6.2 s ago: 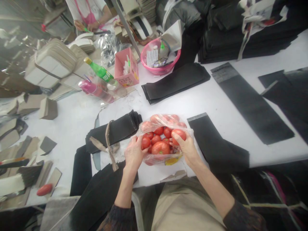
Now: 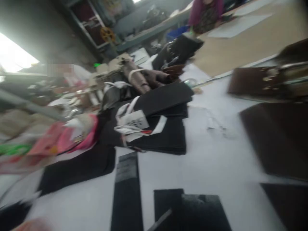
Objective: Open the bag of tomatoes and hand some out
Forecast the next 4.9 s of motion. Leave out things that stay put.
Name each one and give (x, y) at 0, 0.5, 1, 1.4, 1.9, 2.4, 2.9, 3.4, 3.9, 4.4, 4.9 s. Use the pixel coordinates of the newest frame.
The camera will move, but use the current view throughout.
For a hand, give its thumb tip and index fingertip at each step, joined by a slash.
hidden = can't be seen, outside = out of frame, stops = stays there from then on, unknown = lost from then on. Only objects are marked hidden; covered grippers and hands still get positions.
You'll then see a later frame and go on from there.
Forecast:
clear plastic bag of tomatoes: (30, 226) (30, 226) (30, 226) outside outside outside outside outside outside outside outside

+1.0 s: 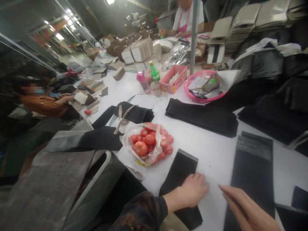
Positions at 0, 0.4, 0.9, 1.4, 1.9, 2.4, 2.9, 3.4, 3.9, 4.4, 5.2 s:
clear plastic bag of tomatoes: (147, 144) (148, 142) (154, 146) (155, 146) (155, 148) (156, 147) (157, 147) (156, 146) (156, 146) (157, 147) (155, 149)
large red tomato: (141, 148) (140, 135) (146, 139) (149, 139) (141, 137) hidden hidden hidden hidden (157, 135) (152, 134)
left hand: (199, 200)/(207, 183) (140, 143)/(141, 140) (143, 145)/(143, 138) (148, 144)/(149, 137) (143, 139)/(142, 131) (142, 137)/(145, 131) (143, 136)/(146, 131) (146, 137)/(146, 132) (155, 139)/(153, 128) (155, 139)/(154, 128) (149, 136)/(148, 128)
right hand: (229, 205)/(223, 191) (141, 138)/(140, 137) (162, 133)/(163, 132) (164, 144)/(162, 134) (160, 145)/(160, 136) (157, 134)/(155, 132) (160, 138)/(160, 130) (153, 132)/(160, 133) (157, 140)/(161, 134) (167, 140)/(166, 138) (163, 139)/(161, 137)

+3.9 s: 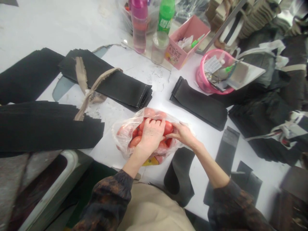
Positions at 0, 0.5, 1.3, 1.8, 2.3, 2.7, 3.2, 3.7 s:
large red tomato: hidden (165, 129) (159, 128) (157, 126) (159, 129) (147, 129) stops
left hand: (165, 137)/(165, 121) (165, 137)/(164, 122) (162, 136)/(158, 121) (161, 134)/(158, 119) (163, 136)/(159, 123) (143, 121)/(142, 112) (135, 121)/(139, 118) (146, 117)/(145, 114)
right hand: (166, 136)/(169, 127) (178, 137)/(176, 134) (172, 135)/(169, 132) (168, 135)/(166, 124) (164, 137)/(163, 118) (163, 139)/(166, 125) stops

